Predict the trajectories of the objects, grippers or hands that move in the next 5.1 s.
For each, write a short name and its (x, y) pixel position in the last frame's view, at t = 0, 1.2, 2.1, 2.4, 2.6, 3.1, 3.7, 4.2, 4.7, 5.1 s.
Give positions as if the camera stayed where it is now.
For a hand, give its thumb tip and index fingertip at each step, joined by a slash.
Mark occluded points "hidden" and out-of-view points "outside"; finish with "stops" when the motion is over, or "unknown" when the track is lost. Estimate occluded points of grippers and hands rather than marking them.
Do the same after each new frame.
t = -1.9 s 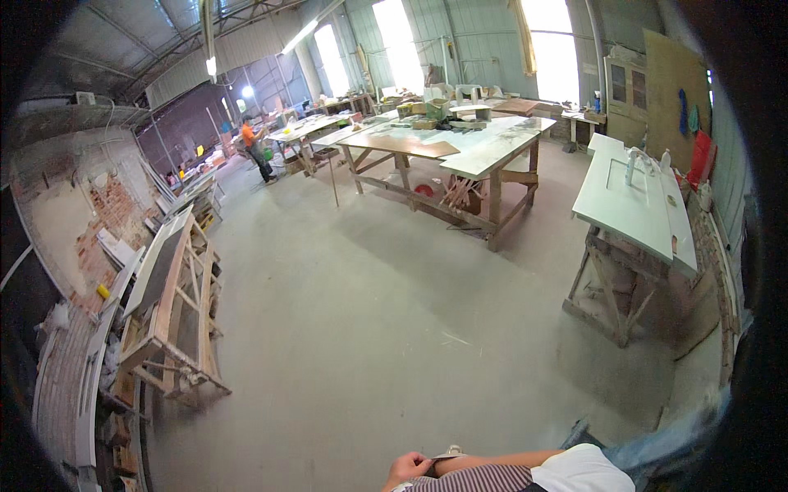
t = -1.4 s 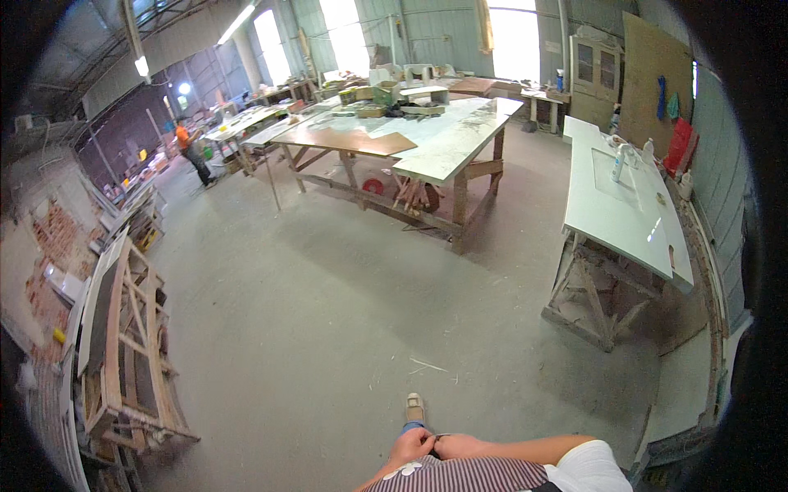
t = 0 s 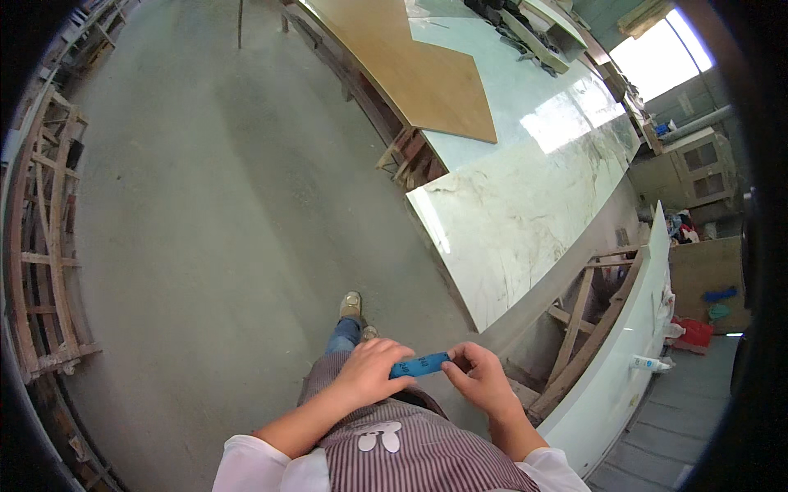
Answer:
blue sandpaper strip: (420, 365) (436, 250) (474, 342) (475, 365) (481, 375) (475, 338) (446, 333) (457, 332) (459, 331) (462, 327)
left hand: (412, 380)/(413, 359) (440, 243)/(435, 250) (486, 340)/(474, 346) (475, 363)/(472, 365) (481, 370)/(480, 362) (444, 287)/(458, 268) (500, 227)/(512, 201) stops
right hand: (446, 367)/(451, 361) (524, 289)/(522, 288) (522, 295)/(519, 291) (499, 353)/(497, 346) (486, 370)/(485, 361) (476, 339)/(475, 336) (446, 325)/(444, 329) (457, 322)/(456, 328) (460, 321)/(459, 328) (466, 317)/(464, 325)

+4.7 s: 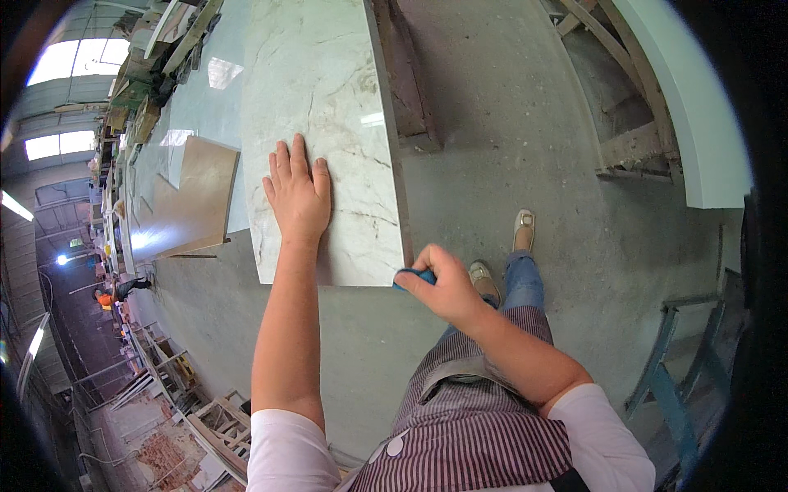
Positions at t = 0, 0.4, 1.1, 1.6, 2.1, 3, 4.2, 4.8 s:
blue sandpaper strip: (416, 277) (412, 272) (385, 94) (377, 58) (370, 36) (403, 90) (363, 100) (369, 105)
left hand: (320, 162)/(294, 138) (322, 161)/(295, 137) (324, 161)/(297, 137) (322, 92)/(296, 78) (317, 51)/(292, 43) (384, 93)/(367, 107) (332, 93)/(327, 113) (334, 98)/(331, 118)
right hand: (396, 277)/(419, 270) (396, 266)/(419, 262) (375, 99)/(395, 111) (372, 64)/(388, 74) (362, 43)/(379, 51) (403, 87)/(400, 87) (395, 91)/(406, 107) (389, 93)/(409, 108)

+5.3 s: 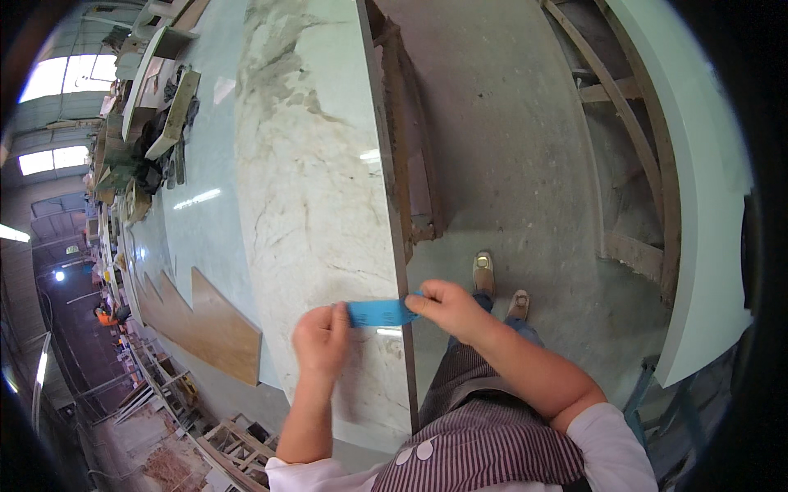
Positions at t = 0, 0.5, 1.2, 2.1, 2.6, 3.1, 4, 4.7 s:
blue sandpaper strip: (379, 314) (374, 311) (419, 343) (505, 330) (401, 299) (367, 87) (409, 175) (378, 178)
left hand: (343, 305)/(340, 329) (341, 309)/(338, 326) (374, 336)/(372, 340) (425, 379)/(442, 355) (317, 187)/(295, 160) (313, 173)/(287, 147) (375, 166)/(368, 186) (339, 165)/(336, 186)
right hand: (407, 301)/(424, 311) (407, 301)/(426, 309) (441, 327)/(458, 328) (507, 321)/(508, 312) (391, 297)/(404, 292) (361, 74)/(374, 84) (432, 180)/(442, 177) (406, 171)/(425, 186)

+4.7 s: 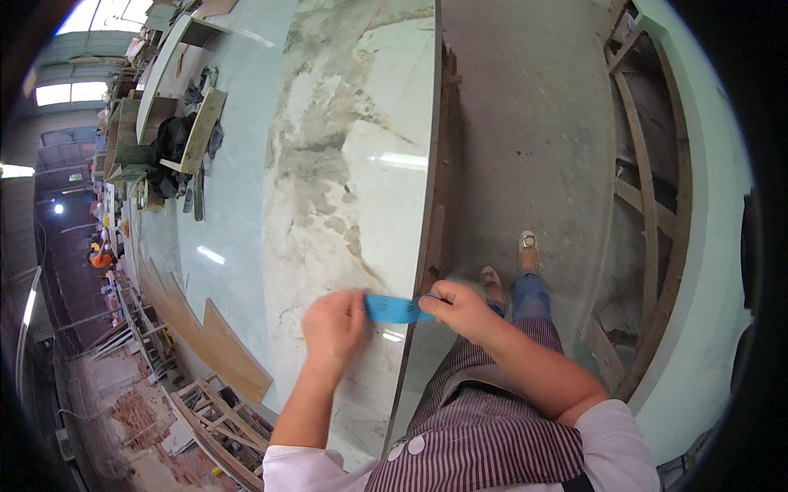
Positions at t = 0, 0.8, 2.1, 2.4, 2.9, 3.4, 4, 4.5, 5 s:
blue sandpaper strip: (396, 309) (391, 309) (516, 256) (424, 261) (425, 102) (425, 138) (429, 46) (432, 1) (437, 35)
left hand: (364, 296)/(358, 311) (358, 297)/(353, 314) (385, 225)/(378, 191) (365, 164)/(350, 130) (366, 100)/(349, 73) (363, 77)/(345, 53) (363, 30)/(345, 13) (359, 35)/(342, 13) (361, 36)/(343, 17)
right hand: (422, 303)/(435, 314) (413, 299)/(429, 307) (520, 256)/(521, 247) (414, 262)/(424, 257) (422, 92)/(437, 108) (417, 131)/(438, 142) (425, 40)/(442, 52) outside/(435, 7) (429, 20)/(441, 39)

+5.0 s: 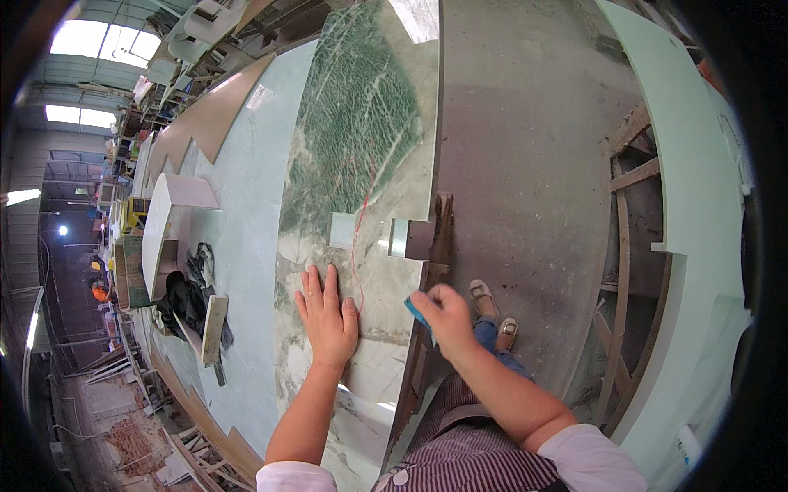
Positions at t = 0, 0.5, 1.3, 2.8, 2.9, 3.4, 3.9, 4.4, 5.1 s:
blue sandpaper strip: (417, 312) (451, 215) (430, 174) (431, 80) (433, 34) (435, 16) (438, 41) (466, 25) (451, 11)
left hand: (347, 301)/(329, 269) (350, 309)/(333, 275) (347, 316)/(328, 281) (371, 113)/(347, 85) (373, 113)/(350, 83) (374, 118)/(351, 89) (374, 127)/(348, 98) (354, 92)/(342, 84) outside/(425, 4)
right hand: (412, 295)/(422, 308) (451, 210)/(451, 216) (425, 170)/(436, 179) (428, 71)/(438, 87) (432, 27)/(440, 42) (433, 12)/(440, 27) (433, 30)/(442, 45) (469, 20)/(467, 29) (461, 17)/(467, 26)

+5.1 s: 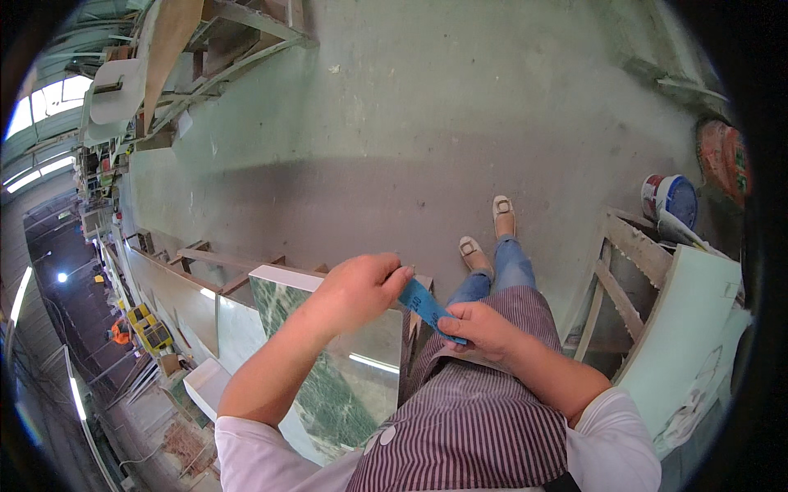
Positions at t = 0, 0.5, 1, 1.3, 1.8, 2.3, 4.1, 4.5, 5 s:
blue sandpaper strip: (427, 307) (402, 303) (401, 309) (395, 305) (396, 315) (383, 306) (403, 277) (411, 275) (411, 281)
left hand: (410, 272)/(390, 285) (390, 276)/(368, 286) (387, 288)/(364, 291) (372, 292)/(351, 292) (381, 294)/(360, 297) (362, 291)/(344, 294) (315, 331)/(285, 303) unknown
right hand: (439, 323)/(443, 336) (420, 317)/(426, 336) (411, 334)/(416, 344) (408, 324)/(411, 333) (402, 337)/(409, 345) (396, 325)/(405, 335) (391, 293)/(394, 308) (399, 287)/(405, 304) (400, 290)/(406, 305)

